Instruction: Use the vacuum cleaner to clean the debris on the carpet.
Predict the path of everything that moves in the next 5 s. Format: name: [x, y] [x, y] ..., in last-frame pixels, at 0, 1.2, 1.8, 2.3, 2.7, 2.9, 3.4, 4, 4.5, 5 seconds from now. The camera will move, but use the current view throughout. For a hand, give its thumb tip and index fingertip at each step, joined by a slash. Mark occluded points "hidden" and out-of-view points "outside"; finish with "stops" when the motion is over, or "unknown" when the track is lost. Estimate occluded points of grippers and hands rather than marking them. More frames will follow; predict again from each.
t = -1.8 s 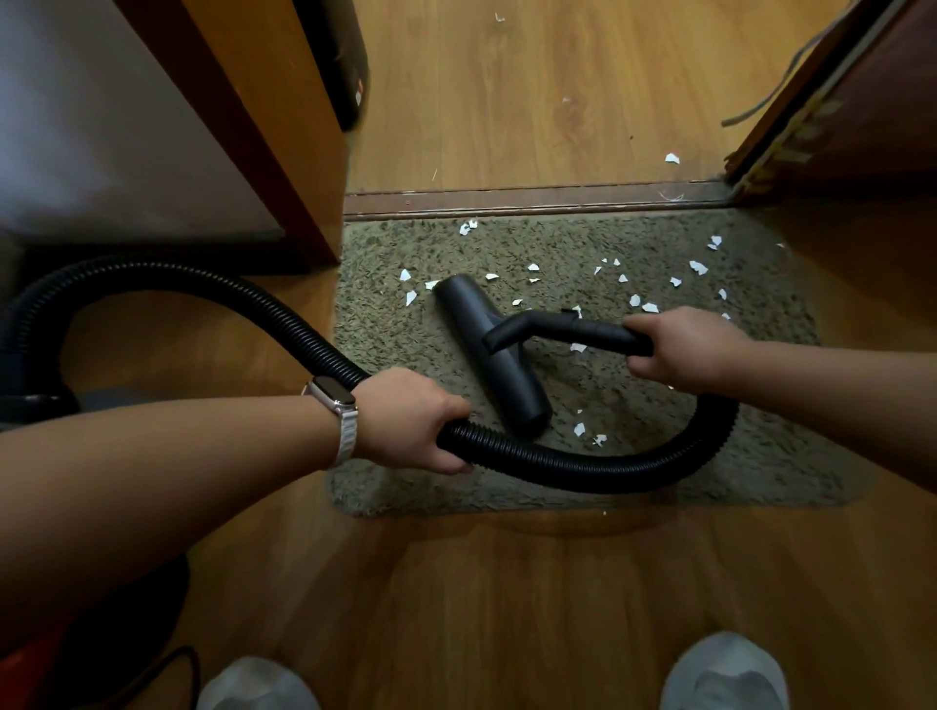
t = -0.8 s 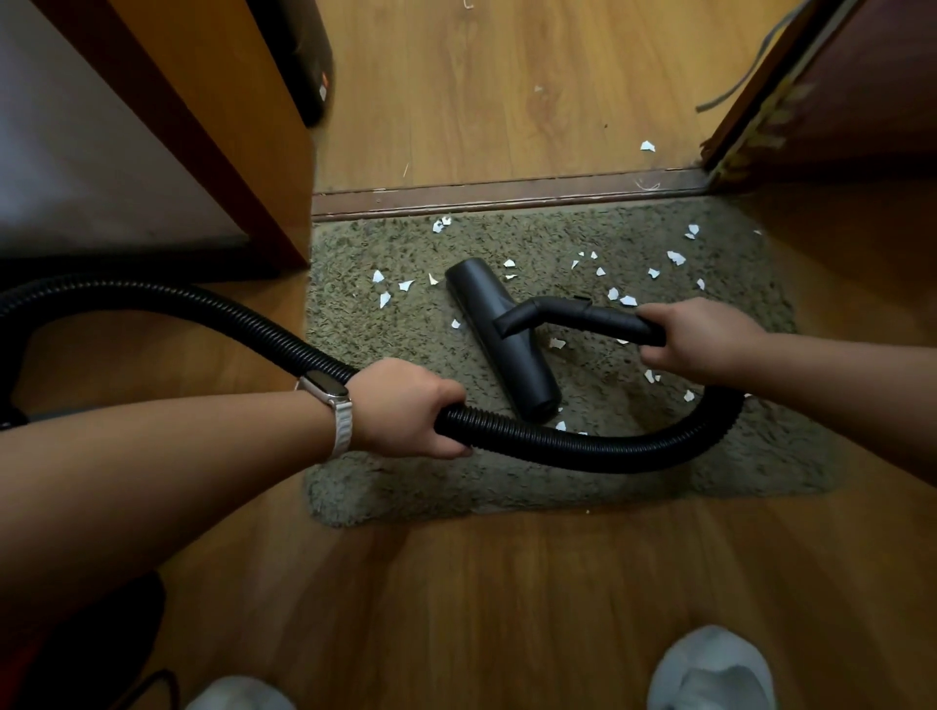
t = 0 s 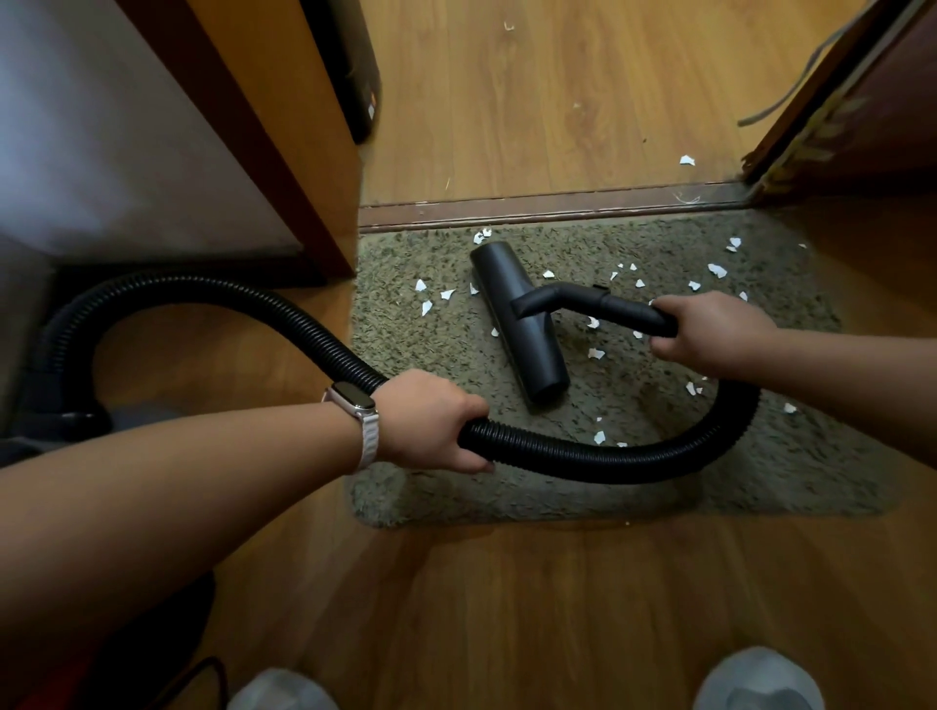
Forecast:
black vacuum cleaner hose with floor nozzle: [523, 310] [442, 311] [443, 273] [432, 272] [411, 278] [409, 279] [442, 282] [452, 279] [419, 282] [415, 299]
left hand: [496, 457]/[465, 424] [428, 447]/[399, 421] [417, 423]/[385, 400] [415, 405]/[383, 389] [412, 408]/[380, 392] [408, 413]/[375, 396] [428, 406]/[391, 386] [439, 409]/[404, 389] [425, 423]/[393, 402] [425, 424]/[391, 400]
right hand: [653, 340]/[663, 327] [568, 330]/[575, 319] [562, 306]/[565, 296] [552, 301]/[559, 290] [528, 295]/[536, 283] [525, 297]/[531, 285] [560, 305]/[564, 295] [571, 300]/[575, 290] [537, 297]/[543, 289] [537, 310]/[541, 301]

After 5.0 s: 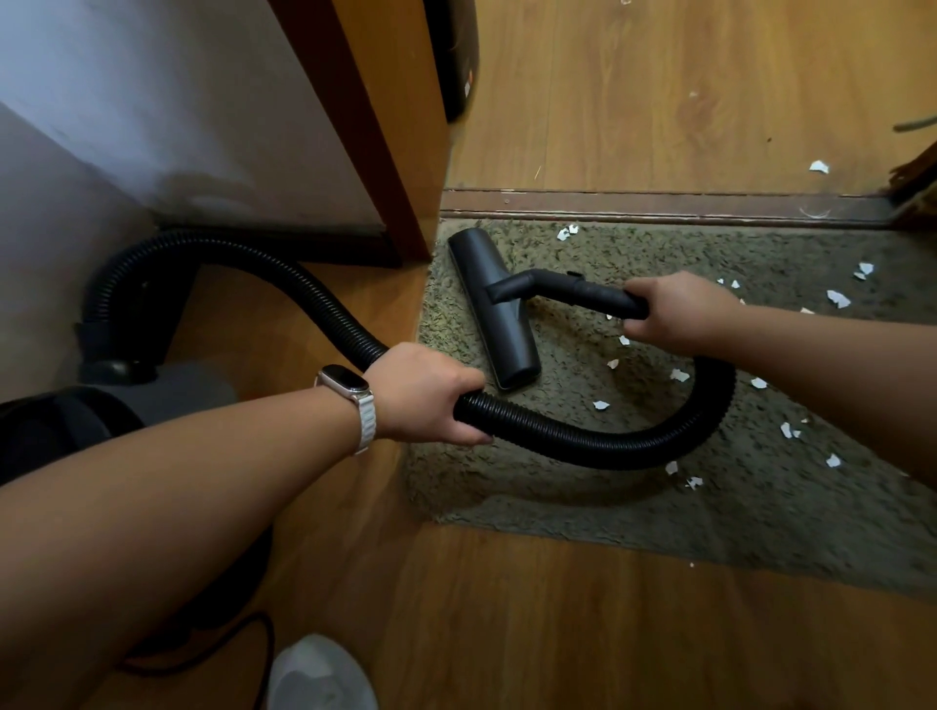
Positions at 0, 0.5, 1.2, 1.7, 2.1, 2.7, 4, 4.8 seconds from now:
black vacuum cleaner hose with floor nozzle: [496, 297] [579, 289] [619, 244] [584, 225] [542, 246] [643, 240] [678, 281] [652, 297]
left hand: [494, 431]/[460, 400] [542, 417]/[506, 386] [562, 385]/[528, 351] [541, 381]/[502, 356] [529, 386]/[492, 361] [563, 384]/[526, 356] [610, 421]/[570, 383] [597, 428]/[557, 390]
right hand: [625, 322]/[630, 313] [704, 326]/[715, 317] [738, 303]/[747, 298] [689, 285]/[694, 276] [656, 291]/[658, 281] [749, 309]/[760, 301] [804, 342]/[812, 336] [784, 353]/[792, 343]

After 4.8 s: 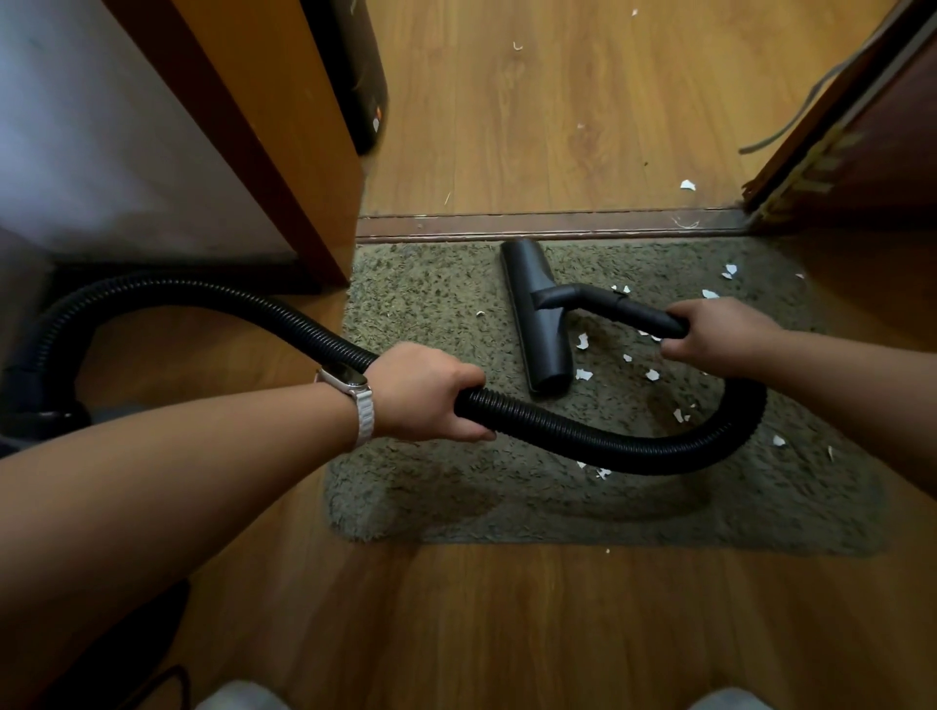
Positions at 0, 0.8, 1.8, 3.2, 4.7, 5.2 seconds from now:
black vacuum cleaner hose with floor nozzle: [540, 303] [485, 299] [528, 340] [520, 370] [598, 449] [633, 399]
left hand: [496, 427]/[461, 395] [460, 442]/[429, 406] [508, 452]/[480, 416] [528, 473]/[502, 430] [627, 541]/[589, 495] [620, 525]/[590, 482]
right hand: [661, 345]/[666, 336] [608, 334]/[613, 329] [662, 368]/[666, 357] [656, 387]/[660, 376] [752, 461]/[755, 448] [787, 430]/[781, 421]

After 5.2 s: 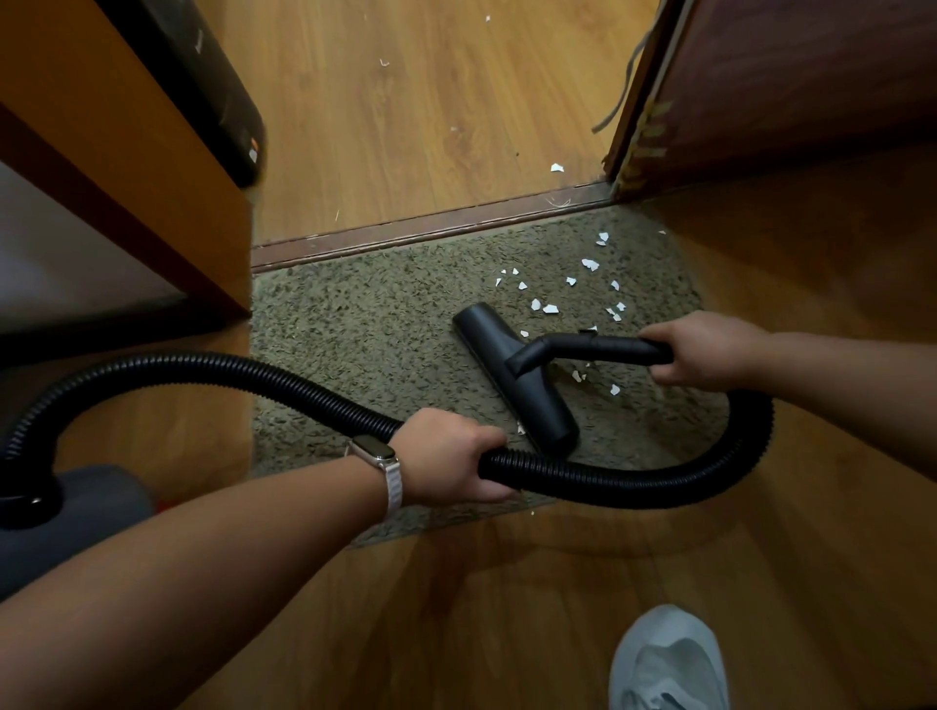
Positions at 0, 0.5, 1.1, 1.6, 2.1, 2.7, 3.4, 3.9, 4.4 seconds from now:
black vacuum cleaner hose with floor nozzle: [517, 367] [476, 410] [481, 383] [471, 341] [504, 367] [502, 378] [521, 365] [503, 374] [516, 358]
left hand: [516, 482]/[489, 451] [507, 516]/[479, 478] [511, 501]/[476, 468] [484, 472]/[455, 436] [500, 499]/[473, 461] [486, 471]/[470, 438] [493, 458]/[472, 429] [497, 449]/[476, 417] [506, 439]/[482, 407]
right hand: [652, 368]/[647, 361] [611, 392]/[612, 378] [611, 360]/[611, 350] [605, 344]/[604, 336] [637, 394]/[632, 380] [629, 430]/[634, 419] [641, 435]/[642, 421] [626, 431]/[634, 421] [631, 425]/[635, 408]

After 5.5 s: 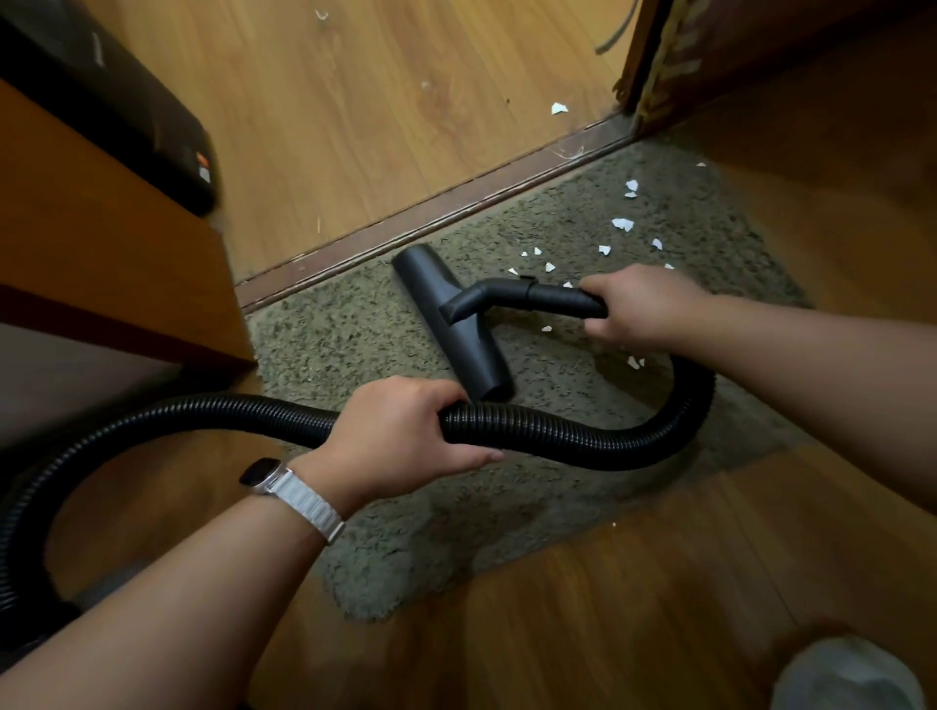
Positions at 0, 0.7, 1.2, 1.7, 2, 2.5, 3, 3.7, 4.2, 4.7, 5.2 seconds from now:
black vacuum cleaner hose with floor nozzle: [454, 313] [543, 284] [603, 274] [582, 296] [612, 288] [656, 284] [715, 321] [698, 333] [720, 333] [716, 366] [823, 339]
left hand: [508, 448]/[463, 421] [559, 446]/[511, 412] [605, 432]/[552, 400] [613, 435]/[562, 404] [631, 433]/[580, 400] [674, 438]/[614, 401] [727, 477]/[661, 440] [729, 487]/[663, 447] [745, 480]/[672, 443] [760, 495]/[697, 456] [827, 498]/[754, 458]
right hand: [585, 319]/[592, 307] [679, 313]/[684, 301] [741, 314]/[738, 295] [726, 322]/[730, 313] [755, 318]/[752, 306] [811, 319]/[804, 305] [868, 351]/[860, 341] [838, 352]/[833, 341] [880, 358]/[871, 344] [875, 394]/[861, 377] outside

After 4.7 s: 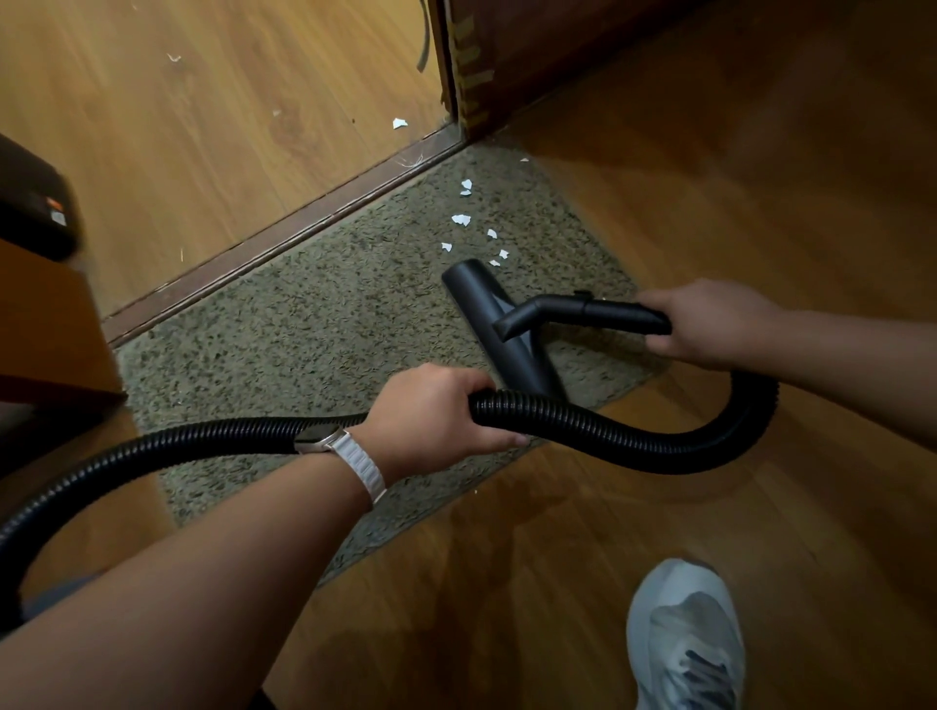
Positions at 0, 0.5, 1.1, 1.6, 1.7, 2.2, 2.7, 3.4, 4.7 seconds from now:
black vacuum cleaner hose with floor nozzle: [507, 329] [585, 293] [608, 283] [560, 293] [549, 297] [555, 305] [516, 306] [485, 211] [427, 238]
left hand: [529, 431]/[486, 408] [579, 424]/[532, 402] [591, 422]/[547, 401] [580, 423]/[536, 403] [577, 425]/[533, 404] [577, 426]/[532, 407] [559, 430]/[521, 406] [507, 370]/[463, 362] [449, 357]/[411, 346]
right hand: [646, 335]/[638, 322] [731, 319]/[727, 301] [741, 325]/[748, 306] [695, 317]/[696, 304] [684, 318]/[686, 308] [692, 318]/[686, 303] [654, 317]/[645, 305] [608, 238]/[610, 228] [556, 251]/[551, 236]

